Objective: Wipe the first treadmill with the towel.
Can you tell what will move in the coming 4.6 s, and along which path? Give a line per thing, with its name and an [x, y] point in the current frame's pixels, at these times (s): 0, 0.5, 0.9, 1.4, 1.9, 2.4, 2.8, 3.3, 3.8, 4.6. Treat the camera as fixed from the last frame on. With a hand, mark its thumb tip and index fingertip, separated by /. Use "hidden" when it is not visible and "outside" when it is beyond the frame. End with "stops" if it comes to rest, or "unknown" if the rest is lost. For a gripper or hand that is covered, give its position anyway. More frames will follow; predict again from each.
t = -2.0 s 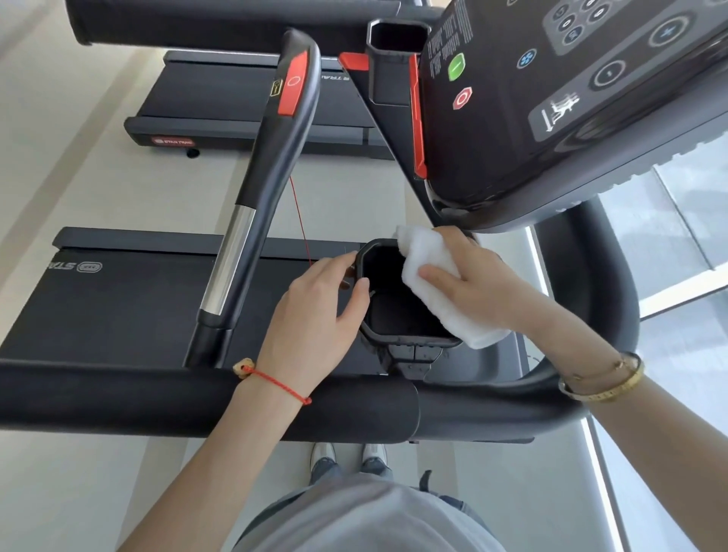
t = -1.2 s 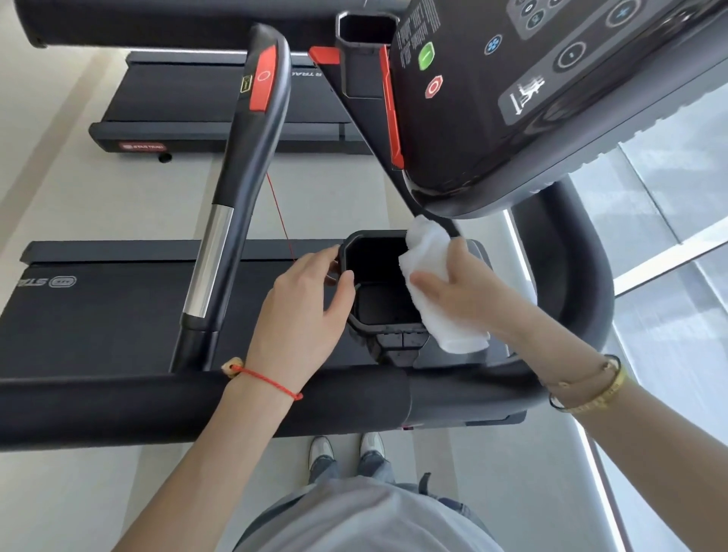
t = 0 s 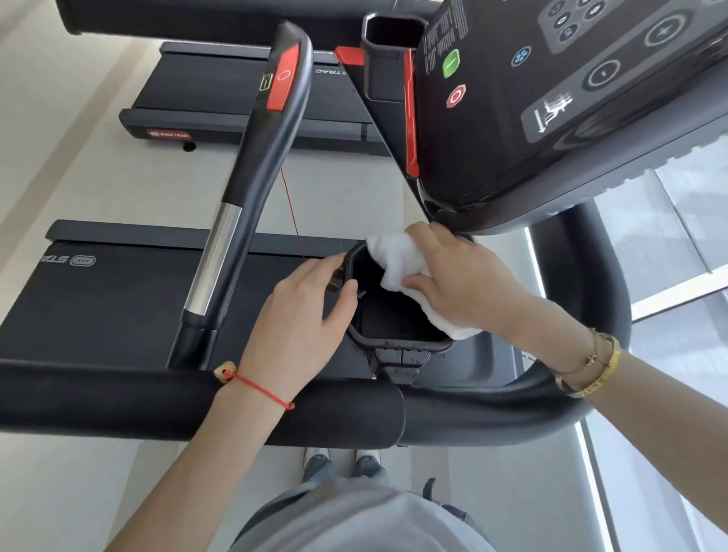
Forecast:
white towel: [415, 279] [405, 277] [445, 300] [449, 306] [428, 331] [428, 348] [444, 347] [481, 335] [477, 341] [455, 323]
left hand: [350, 280]/[351, 252] [351, 281]/[348, 252] [355, 274]/[354, 227] stops
right hand: [399, 272]/[408, 234] [387, 263]/[406, 234] [421, 292]/[457, 283] [429, 294]/[452, 290] [409, 369]/[397, 322] [373, 362]/[382, 330] [404, 355]/[416, 337] [439, 320]/[470, 301] [447, 322]/[466, 311] [428, 273]/[455, 285]

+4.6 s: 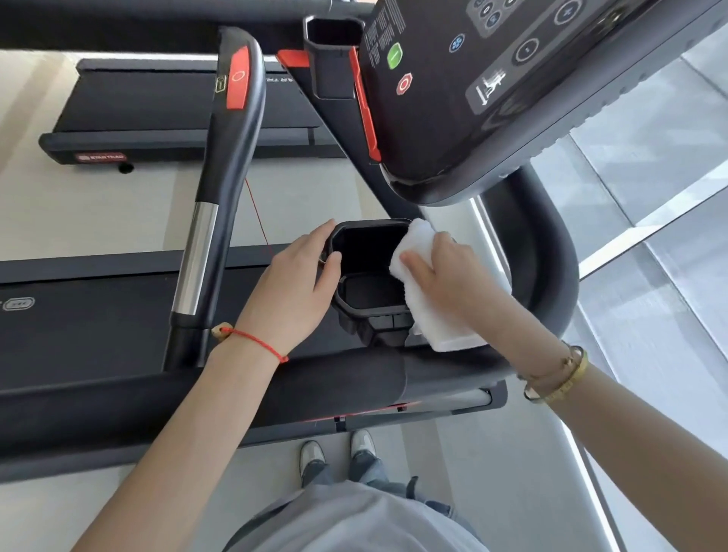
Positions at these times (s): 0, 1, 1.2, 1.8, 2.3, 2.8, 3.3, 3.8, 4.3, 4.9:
white towel: [436, 287] [396, 253] [383, 253] [406, 263] [392, 254] [415, 265] [428, 281] [414, 259] [404, 255] [437, 273]
left hand: [337, 250]/[334, 213] [335, 251]/[339, 228] [337, 252]/[336, 228] [337, 252]/[343, 226] [337, 251]/[341, 225] [338, 252]/[340, 224] [338, 250]/[344, 227] [337, 251]/[347, 230] [336, 253]/[342, 226] [336, 251]/[340, 223]
right hand: [405, 245]/[430, 253] [373, 241]/[369, 217] [357, 242]/[357, 215] [390, 250]/[383, 212] [376, 244]/[368, 212] [399, 247]/[410, 233] [409, 270]/[434, 268] [391, 245]/[396, 227] [384, 243]/[392, 218] [415, 264]/[432, 255]

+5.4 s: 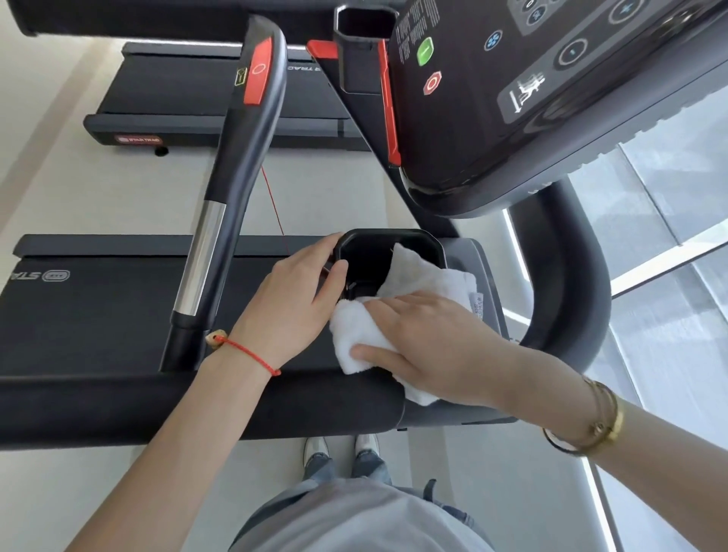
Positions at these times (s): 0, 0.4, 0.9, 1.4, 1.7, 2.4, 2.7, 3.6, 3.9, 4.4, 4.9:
white towel: [404, 319] [403, 327] [378, 318] [367, 342] [378, 386] [376, 388] [337, 389] outside outside outside outside
left hand: [342, 259]/[353, 233] [334, 257]/[345, 229] [299, 294]/[312, 255] [271, 360]/[289, 323] [254, 379]/[271, 344] [195, 399]/[203, 369] [135, 393]/[149, 369] outside outside outside outside
right hand: [351, 346]/[364, 316] [346, 338]/[385, 326] [313, 267]/[342, 281] [327, 342]/[381, 336] [348, 430]/[340, 347] [297, 434]/[325, 358] [246, 429]/[294, 352] outside outside outside outside

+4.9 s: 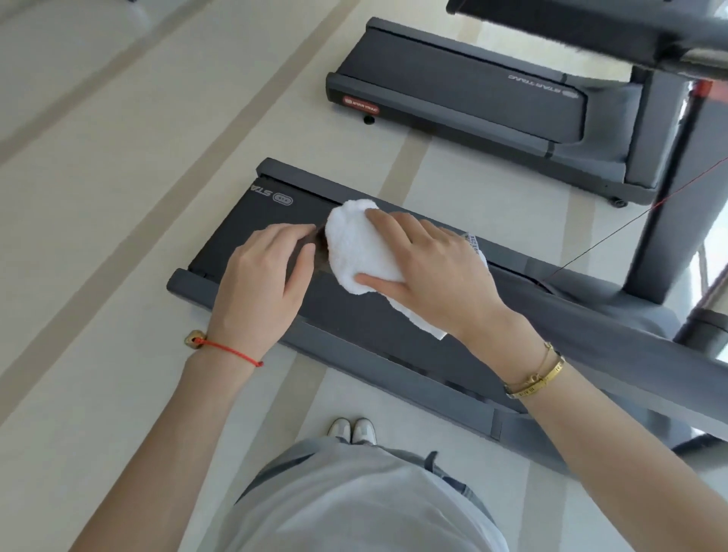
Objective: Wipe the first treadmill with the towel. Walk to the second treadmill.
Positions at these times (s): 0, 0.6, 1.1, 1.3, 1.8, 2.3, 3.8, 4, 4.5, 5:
white towel: [392, 262] [247, 312] [55, 296] outside outside outside outside outside outside outside
left hand: [303, 247]/[309, 232] [135, 353]/[133, 331] outside outside outside outside outside outside outside outside
right hand: [358, 268]/[374, 216] [207, 323]/[212, 292] [13, 307]/[21, 280] outside outside outside outside outside outside outside

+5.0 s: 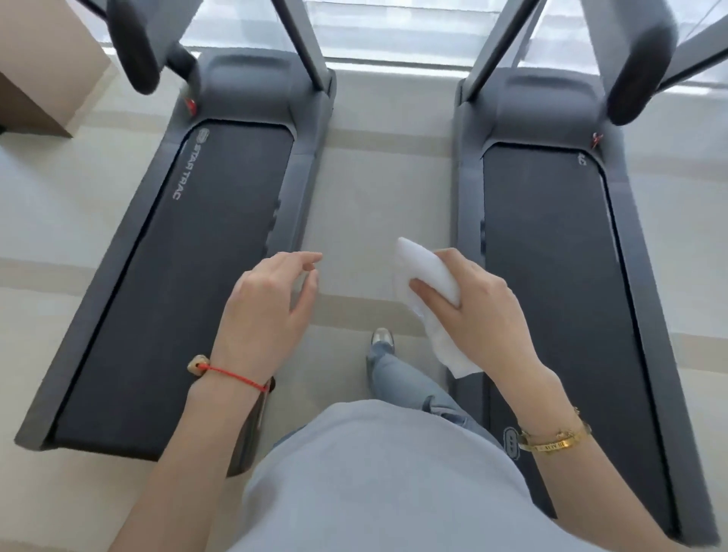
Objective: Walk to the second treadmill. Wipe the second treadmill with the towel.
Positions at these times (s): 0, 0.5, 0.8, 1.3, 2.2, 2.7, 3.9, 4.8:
white towel: [438, 303] [486, 112] [554, 10] outside [633, 15] [637, 4] outside outside
left hand: [310, 274]/[316, 259] [421, 70]/[427, 68] outside outside outside outside outside outside
right hand: [420, 280]/[431, 269] [480, 89]/[488, 87] outside outside outside/[656, 13] outside/[643, 11] outside outside

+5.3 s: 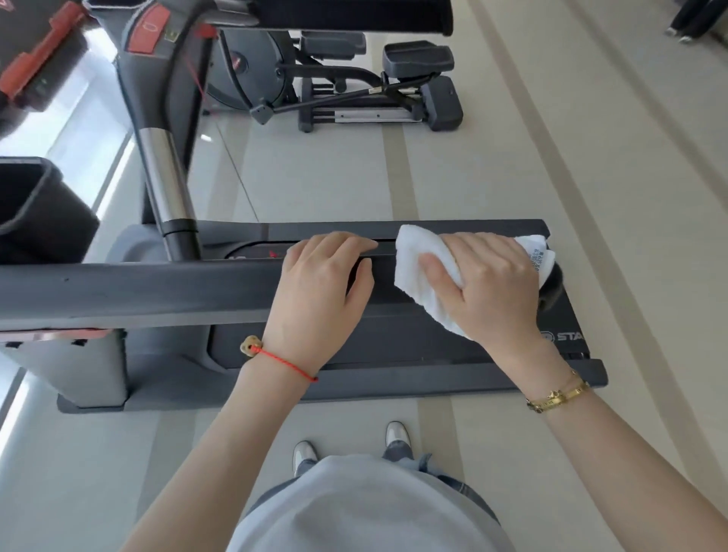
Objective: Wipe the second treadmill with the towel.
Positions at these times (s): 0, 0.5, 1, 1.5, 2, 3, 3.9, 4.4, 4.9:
white towel: [464, 273] [518, 288] [523, 280] [529, 279] [537, 274] [532, 262] [533, 281] [514, 270] [416, 273]
left hand: [358, 264]/[368, 251] [440, 252]/[437, 256] [439, 251]/[438, 256] [433, 250]/[437, 255] [433, 249]/[436, 255] [433, 250]/[434, 255] [434, 251]/[433, 256] [435, 254]/[431, 252] [324, 266]/[330, 255]
right hand: [434, 246]/[446, 251] [514, 272]/[506, 252] [521, 262]/[509, 257] [527, 266]/[512, 254] [542, 253]/[530, 262] [526, 234]/[535, 270] [527, 267]/[526, 255] [502, 244]/[500, 260] [377, 266]/[389, 247]

